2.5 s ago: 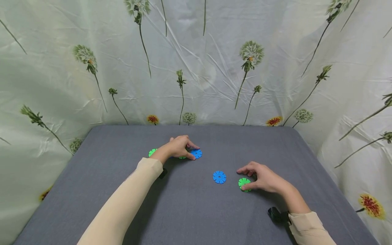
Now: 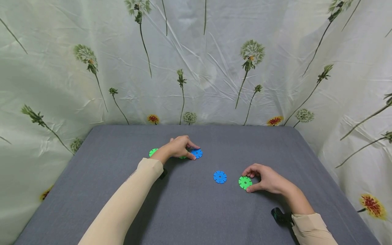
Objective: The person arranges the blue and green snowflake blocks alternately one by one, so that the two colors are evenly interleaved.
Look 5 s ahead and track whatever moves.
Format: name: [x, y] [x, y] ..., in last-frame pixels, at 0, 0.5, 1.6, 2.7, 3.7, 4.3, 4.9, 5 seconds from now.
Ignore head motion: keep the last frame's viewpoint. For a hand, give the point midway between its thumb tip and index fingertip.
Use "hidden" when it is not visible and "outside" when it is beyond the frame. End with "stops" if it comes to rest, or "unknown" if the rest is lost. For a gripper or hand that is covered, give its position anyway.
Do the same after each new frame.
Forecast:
green snowflake block: [245, 182] [246, 181] [244, 174] [219, 150] [211, 153] stops
right hand: [243, 186] [243, 184] [241, 177] [216, 152] [208, 154] stops

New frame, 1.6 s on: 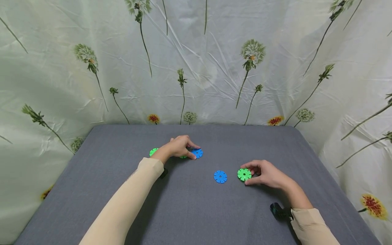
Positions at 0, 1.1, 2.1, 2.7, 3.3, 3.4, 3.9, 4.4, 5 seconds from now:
green snowflake block: [244, 174] [219, 150] [212, 152] stops
right hand: [242, 177] [217, 152] [208, 154] [207, 155] [207, 155] [207, 155] [212, 152] [220, 159] [221, 171]

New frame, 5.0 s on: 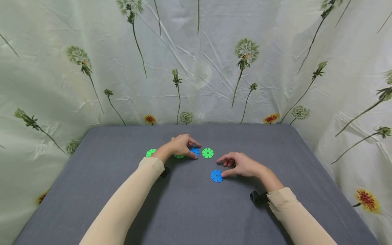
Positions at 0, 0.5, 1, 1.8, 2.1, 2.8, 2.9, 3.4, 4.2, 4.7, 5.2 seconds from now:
blue snowflake block: [217, 176] [217, 176] [217, 176] [219, 176] [220, 175] [223, 171] [224, 168] [226, 157] [223, 153] stops
left hand: [198, 153] [205, 152] stops
right hand: [218, 170] [217, 176] [215, 177] [216, 178] [216, 178] [220, 173] [221, 171] [222, 159] [219, 155] stops

